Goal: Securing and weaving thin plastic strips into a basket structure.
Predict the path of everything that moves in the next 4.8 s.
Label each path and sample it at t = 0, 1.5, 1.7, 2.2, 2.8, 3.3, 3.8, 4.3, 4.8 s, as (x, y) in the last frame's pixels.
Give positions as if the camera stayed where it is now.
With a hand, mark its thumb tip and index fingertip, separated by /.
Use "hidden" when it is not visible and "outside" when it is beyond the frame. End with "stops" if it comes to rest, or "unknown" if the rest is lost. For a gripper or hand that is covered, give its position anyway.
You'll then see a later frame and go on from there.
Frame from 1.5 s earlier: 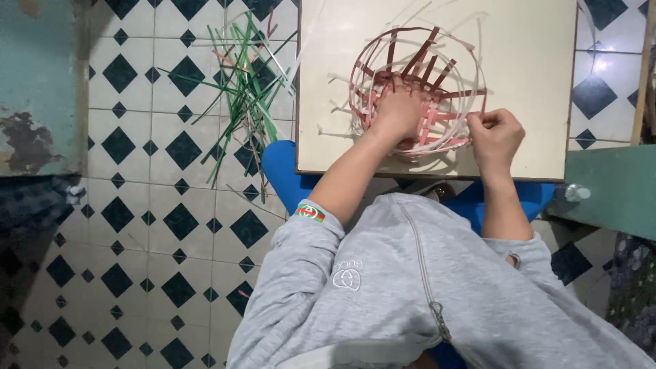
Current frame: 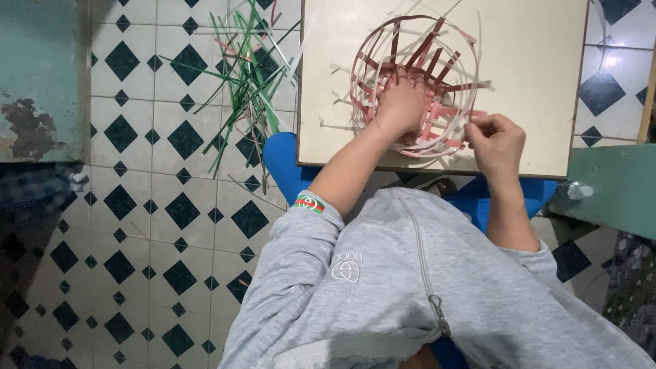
left hand: (417, 122)/(420, 83) (408, 106)/(422, 76) (409, 105)/(423, 75) (412, 112)/(423, 76) (417, 140)/(419, 83) (419, 135)/(421, 83) (418, 134)/(420, 83) (423, 131)/(424, 81) (416, 119)/(421, 75)
right hand: (470, 127)/(473, 122) (520, 92)/(505, 106) (500, 84)/(494, 82) (489, 90)/(485, 90) (494, 99)/(489, 91) (487, 82)/(498, 79) (479, 88)/(482, 95) (477, 80)/(477, 83) (455, 34)/(463, 18)

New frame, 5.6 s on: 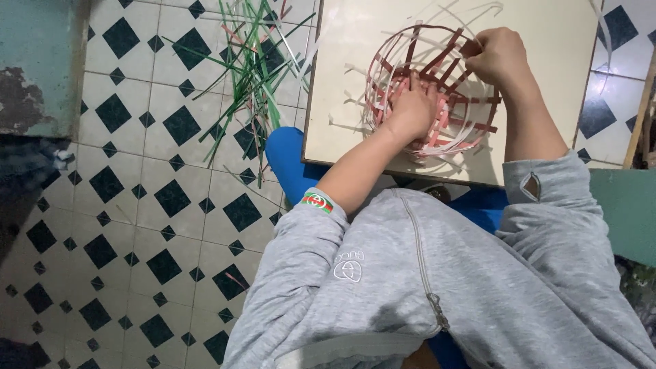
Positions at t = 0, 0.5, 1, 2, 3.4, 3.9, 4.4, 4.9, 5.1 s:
left hand: (426, 118)/(435, 83) (421, 113)/(433, 85) (422, 114)/(434, 84) (419, 114)/(433, 84) (426, 113)/(436, 83) (419, 117)/(440, 88) (429, 108)/(434, 84) (409, 115)/(441, 78) (404, 113)/(447, 82)
right hand: (477, 64)/(473, 62) (465, 65)/(464, 66) (472, 69)/(465, 49) (460, 72)/(465, 53) (477, 54)/(479, 63) (473, 54)/(468, 38) (453, 62)/(478, 39) (461, 61)/(481, 48) (461, 56)/(456, 37)

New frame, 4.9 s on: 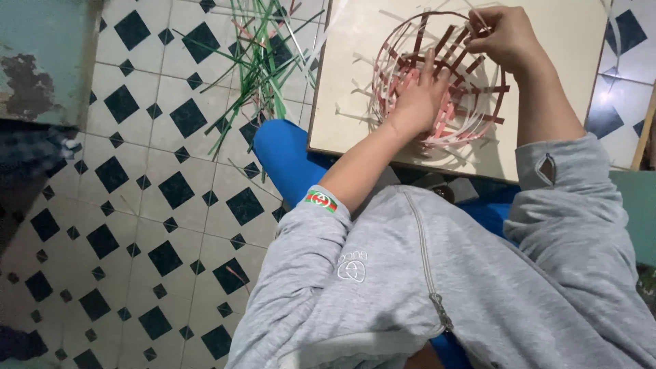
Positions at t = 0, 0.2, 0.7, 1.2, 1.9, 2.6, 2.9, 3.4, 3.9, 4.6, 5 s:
left hand: (415, 105)/(447, 69) (409, 102)/(454, 73) (413, 101)/(452, 73) (411, 95)/(453, 71) (412, 98)/(453, 77) (415, 107)/(452, 75) (418, 104)/(450, 75) (421, 100)/(440, 83) (422, 98)/(445, 84) (422, 104)/(446, 83) (425, 96)/(449, 80)
right hand: (468, 51)/(489, 37) (468, 46)/(464, 26) (469, 38)/(473, 20) (476, 38)/(469, 35) (459, 26)/(461, 42) (474, 21)/(471, 26) (469, 29)/(468, 30) (472, 21)/(466, 3) (458, 21)/(470, 35) (453, 30)/(453, 30) (457, 29)/(455, 29)

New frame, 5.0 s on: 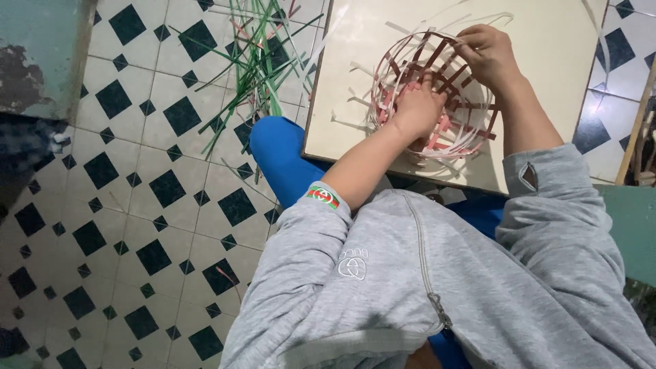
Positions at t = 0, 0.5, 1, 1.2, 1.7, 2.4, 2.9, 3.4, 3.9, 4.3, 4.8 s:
left hand: (422, 108)/(446, 93) (423, 104)/(440, 96) (424, 104)/(441, 94) (425, 105)/(440, 95) (422, 101)/(446, 91) (417, 110)/(437, 98) (419, 109)/(435, 103) (417, 112)/(443, 94) stops
right hand: (455, 44)/(453, 44) (451, 37)/(448, 38) (455, 45)/(453, 46) (460, 44)/(460, 44) (460, 45)/(458, 45) (454, 37)/(459, 24) (458, 25)/(457, 35) (450, 40)/(462, 15) (455, 52)/(455, 50) (467, 62)/(457, 39) (460, 41)/(456, 45)

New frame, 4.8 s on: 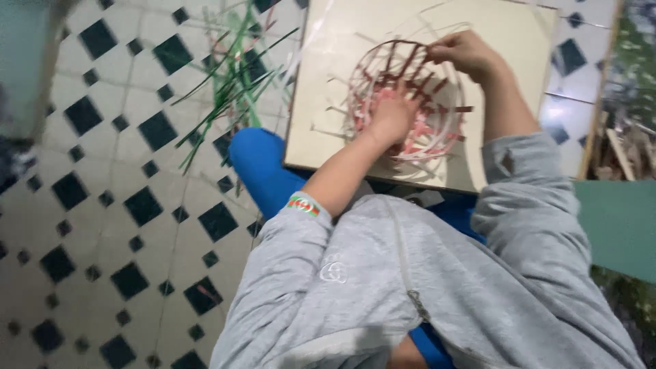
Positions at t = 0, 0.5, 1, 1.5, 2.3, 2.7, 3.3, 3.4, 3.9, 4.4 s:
pink woven plastic basket: (406, 101) (403, 95) (403, 99) (405, 99) (407, 100) (409, 99) (422, 97) (422, 97) (416, 98) (414, 119)
left hand: (405, 122)/(417, 101) (398, 125)/(423, 90) (405, 143)/(420, 93) (401, 134)/(422, 93) (391, 117)/(408, 105) (393, 115)/(405, 109) (423, 163)/(440, 111) (369, 118)/(357, 83) (369, 130)/(348, 97) (347, 141)/(344, 127)
right hand: (429, 52)/(426, 55) (430, 39)/(439, 57) (430, 51)/(432, 52) (429, 47)/(437, 53) (429, 46)/(432, 59) (442, 28)/(447, 22) (514, 103)/(508, 94) (506, 137)/(502, 127) (446, 140)/(468, 110) (461, 110)/(459, 110)

